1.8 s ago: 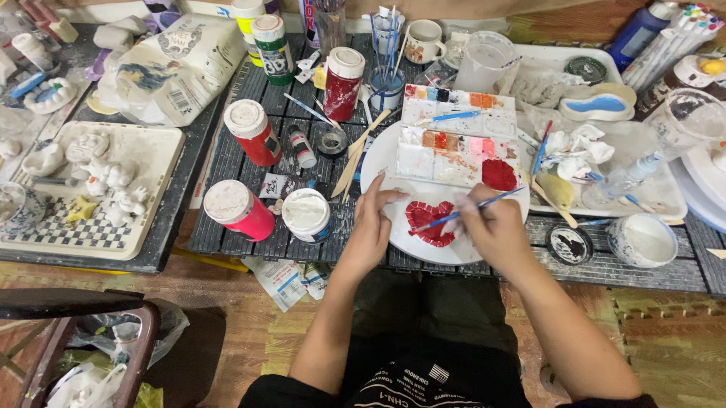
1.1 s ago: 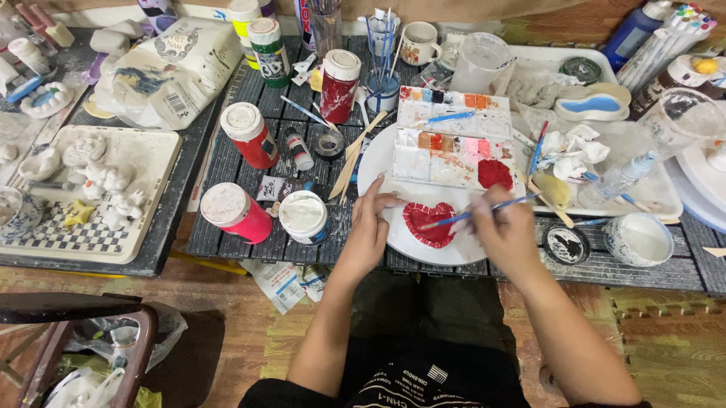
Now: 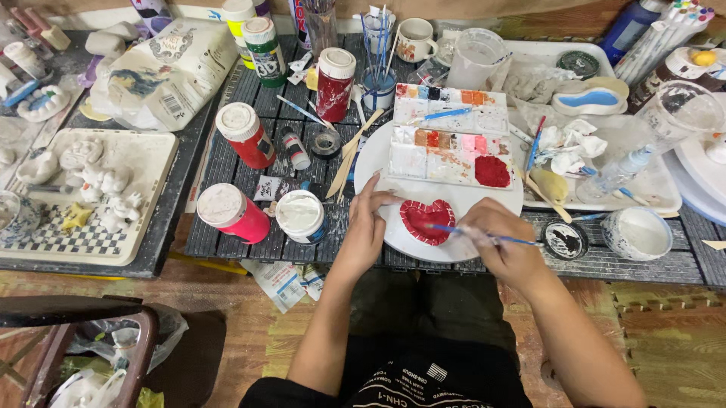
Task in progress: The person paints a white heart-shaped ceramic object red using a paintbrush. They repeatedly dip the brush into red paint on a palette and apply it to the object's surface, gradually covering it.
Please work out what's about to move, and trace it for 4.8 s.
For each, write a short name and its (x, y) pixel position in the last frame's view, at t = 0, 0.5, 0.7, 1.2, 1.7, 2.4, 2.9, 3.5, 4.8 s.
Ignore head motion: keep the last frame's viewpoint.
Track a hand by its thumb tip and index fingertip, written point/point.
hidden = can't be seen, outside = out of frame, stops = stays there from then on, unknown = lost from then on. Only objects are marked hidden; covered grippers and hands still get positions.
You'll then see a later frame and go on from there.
blue-handled paintbrush: (479, 233) (497, 254) (493, 255) (522, 226) (514, 245) (493, 233) (550, 179) (540, 178) (465, 222)
left hand: (378, 219)/(375, 175) (376, 219)/(375, 174) (377, 219)/(375, 174) (377, 219)/(376, 175) (378, 219)/(376, 175) (397, 234)/(380, 173) (420, 257)/(385, 176) (411, 248)/(397, 187) (412, 250)/(398, 191)
right hand: (464, 230)/(465, 230) (477, 251)/(482, 251) (482, 251)/(487, 253) (511, 211)/(508, 228) (491, 237)/(501, 237) (486, 224)/(488, 224) (547, 170)/(549, 176) (534, 172)/(532, 174) (449, 220)/(459, 224)

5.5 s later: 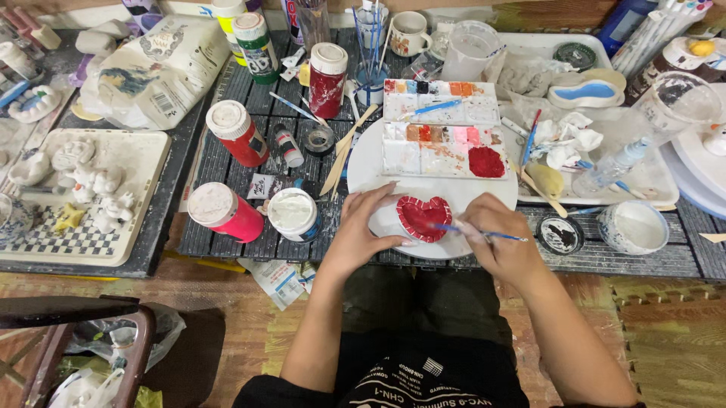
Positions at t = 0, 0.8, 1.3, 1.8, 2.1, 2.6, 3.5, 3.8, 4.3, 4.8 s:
blue-handled paintbrush: (476, 232) (468, 228) (469, 222) (487, 219) (479, 248) (480, 236) (486, 222) (470, 240) (481, 231) (479, 227)
right hand: (452, 227)/(457, 226) (454, 228)/(461, 227) (462, 220)/(464, 219) (474, 210)/(477, 222) (463, 239)/(466, 237) (466, 228)/(474, 230) (479, 207)/(488, 223) (465, 229)/(471, 232) (466, 225)/(478, 225) (479, 225)/(479, 219)

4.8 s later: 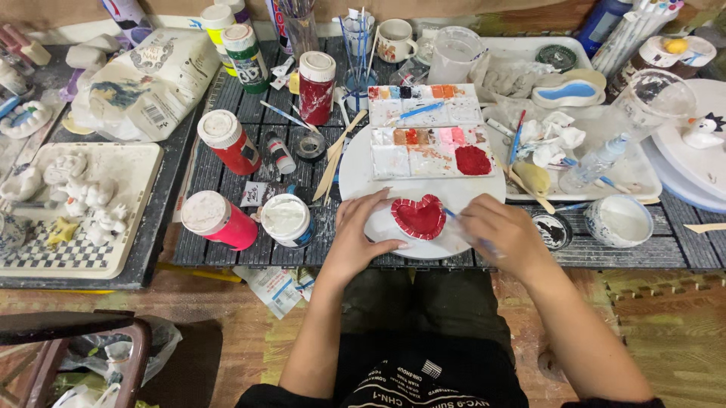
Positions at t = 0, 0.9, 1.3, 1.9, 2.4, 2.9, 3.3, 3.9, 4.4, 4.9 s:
blue-handled paintbrush: (467, 229) (516, 168) (526, 196) (479, 213) (473, 213) (473, 219) (472, 234) (454, 241) (511, 222) (524, 226)
left hand: (403, 250)/(385, 193) (401, 251)/(384, 195) (401, 250)/(384, 194) (401, 251)/(384, 195) (401, 250)/(385, 195) (401, 249)/(385, 194) (402, 250)/(384, 195) (401, 250)/(385, 195) (403, 251)/(385, 195) (426, 254)/(402, 189)
right hand: (468, 226)/(467, 221) (507, 163)/(507, 167) (529, 180)/(521, 191) (461, 204)/(470, 213) (459, 204)/(467, 211) (455, 211)/(463, 214) (453, 232)/(466, 232) (436, 228)/(452, 237) (516, 209)/(508, 212) (517, 215)/(516, 222)

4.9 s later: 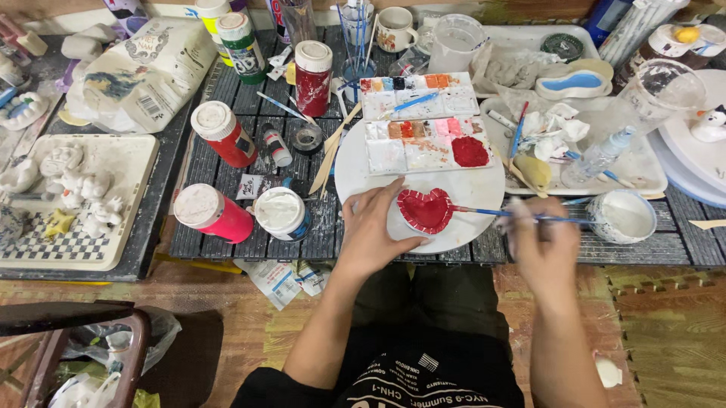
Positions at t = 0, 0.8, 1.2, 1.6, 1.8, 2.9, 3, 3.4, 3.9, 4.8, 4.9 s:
blue-handled paintbrush: (524, 216) (488, 225) (497, 211) (505, 208) (477, 224) (518, 185) (541, 157) (505, 154) (544, 157) (483, 179) (483, 177)
left hand: (424, 246)/(399, 179) (426, 242)/(396, 179) (426, 245)/(395, 177) (419, 243)/(397, 181) (417, 241)/(400, 184) (427, 239)/(404, 184) (427, 237)/(403, 182) (426, 233)/(402, 177) stops
right hand: (516, 205)/(515, 213) (465, 215)/(475, 225) (476, 203)/(480, 214) (493, 195)/(493, 210) (463, 218)/(474, 225) (509, 179)/(508, 186) (537, 144)/(534, 158) (497, 145)/(502, 156) (534, 144)/(526, 158) (467, 180)/(470, 179) (474, 171)/(474, 173)

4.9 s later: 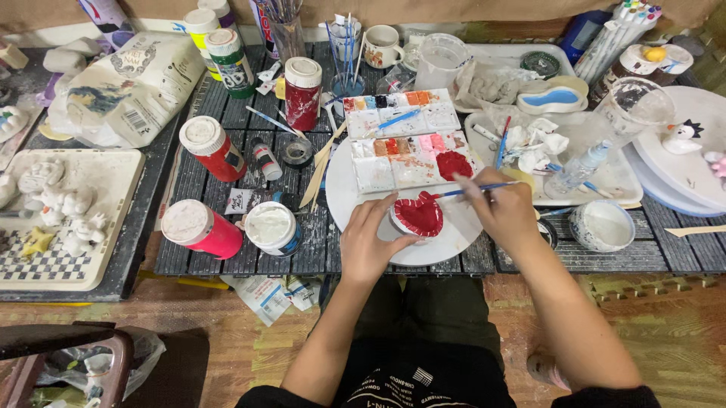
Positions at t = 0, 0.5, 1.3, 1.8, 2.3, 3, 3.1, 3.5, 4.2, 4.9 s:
blue-handled paintbrush: (471, 189) (462, 225) (435, 192) (453, 188) (477, 201) (490, 244) (479, 241) (474, 238) (468, 244) (477, 226)
right hand: (462, 184)/(463, 186) (453, 223)/(457, 215) (429, 197)/(441, 190) (437, 194)/(447, 189) (456, 206)/(460, 208) (460, 242)/(463, 238) (460, 240)/(466, 235) (462, 242)/(465, 235) (457, 247)/(460, 242) (459, 226)/(470, 225)

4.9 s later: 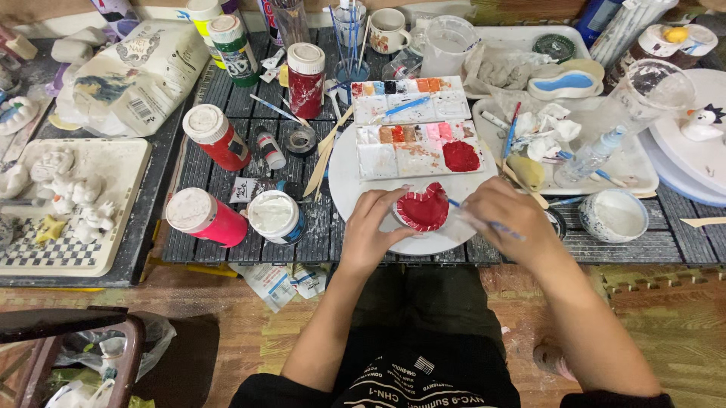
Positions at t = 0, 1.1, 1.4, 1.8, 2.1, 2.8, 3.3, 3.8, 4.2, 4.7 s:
blue-handled paintbrush: (482, 219) (492, 213) (485, 220) (476, 242) (487, 244) (505, 239) (480, 245) (492, 232) (532, 201) (481, 253)
left hand: (417, 237)/(405, 188) (418, 238)/(406, 189) (420, 238)/(404, 189) (420, 238)/(402, 187) (417, 238)/(402, 188) (411, 237)/(403, 194) (411, 237)/(402, 192) (409, 236)/(397, 186) (400, 231)/(381, 168) (397, 236)/(381, 174)
right hand: (463, 218)/(475, 217) (489, 201)/(483, 213) (489, 212)/(480, 222) (468, 224)/(468, 234) (479, 228)/(474, 233) (494, 221)/(488, 230) (473, 236)/(471, 239) (481, 220)/(477, 224) (541, 189)/(533, 198) (463, 239)/(466, 243)

